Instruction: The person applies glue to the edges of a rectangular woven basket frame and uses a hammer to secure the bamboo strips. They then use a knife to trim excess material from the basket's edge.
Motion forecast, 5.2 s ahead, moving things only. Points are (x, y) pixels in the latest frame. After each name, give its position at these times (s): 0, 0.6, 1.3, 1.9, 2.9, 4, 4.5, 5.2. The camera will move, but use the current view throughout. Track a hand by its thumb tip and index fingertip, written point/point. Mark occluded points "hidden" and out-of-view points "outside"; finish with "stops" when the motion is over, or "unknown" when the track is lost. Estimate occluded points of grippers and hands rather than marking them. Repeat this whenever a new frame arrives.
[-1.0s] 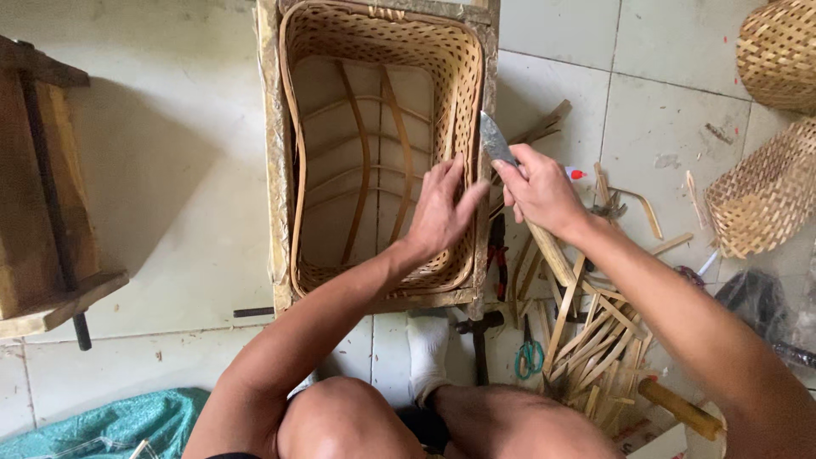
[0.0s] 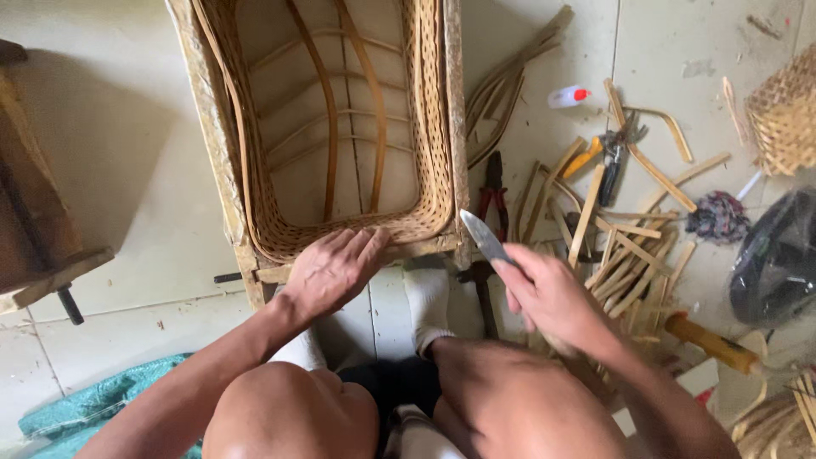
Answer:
knife with wooden handle: (520, 280) (511, 284) (527, 103) outside (568, 240) (552, 278) (550, 279) (532, 265)
left hand: (373, 262)/(380, 226) (354, 267)/(347, 231) (350, 262)/(354, 226) (355, 257)/(354, 226) (240, 61)/(159, 5) (237, 73)/(207, 68) (268, 128)/(160, 91) (257, 72)/(189, 33)
right hand: (499, 269)/(488, 259) (487, 254)/(484, 244) (498, 54)/(489, 65) outside (563, 246)/(557, 246) (544, 286)/(549, 288) (534, 286)/(561, 264) (341, 259)/(339, 219)

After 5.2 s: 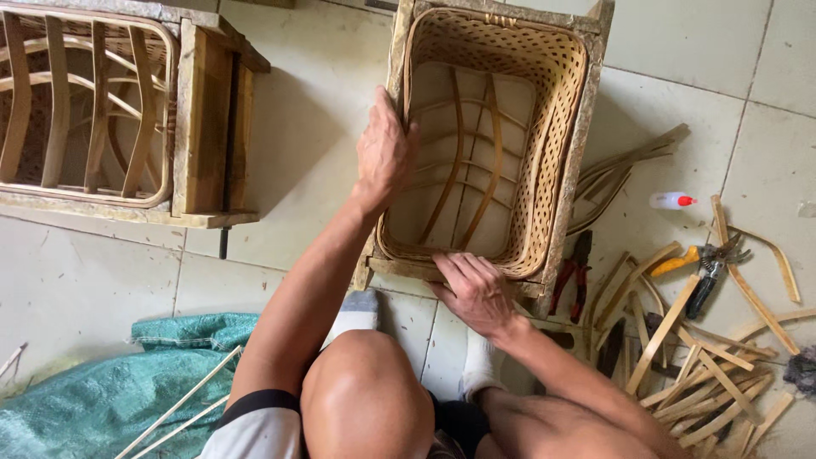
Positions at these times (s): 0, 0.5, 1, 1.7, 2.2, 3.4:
left hand: (415, 123)/(380, 87) (411, 127)/(381, 95) (408, 115)/(391, 103) (400, 282)/(420, 254) (406, 279)/(416, 250) (405, 122)/(379, 69)
right hand: (427, 288)/(437, 254) (431, 291)/(435, 260) (438, 286)/(435, 260) (442, 285)/(439, 255) (445, 288)/(451, 251) (556, 165)/(565, 177)

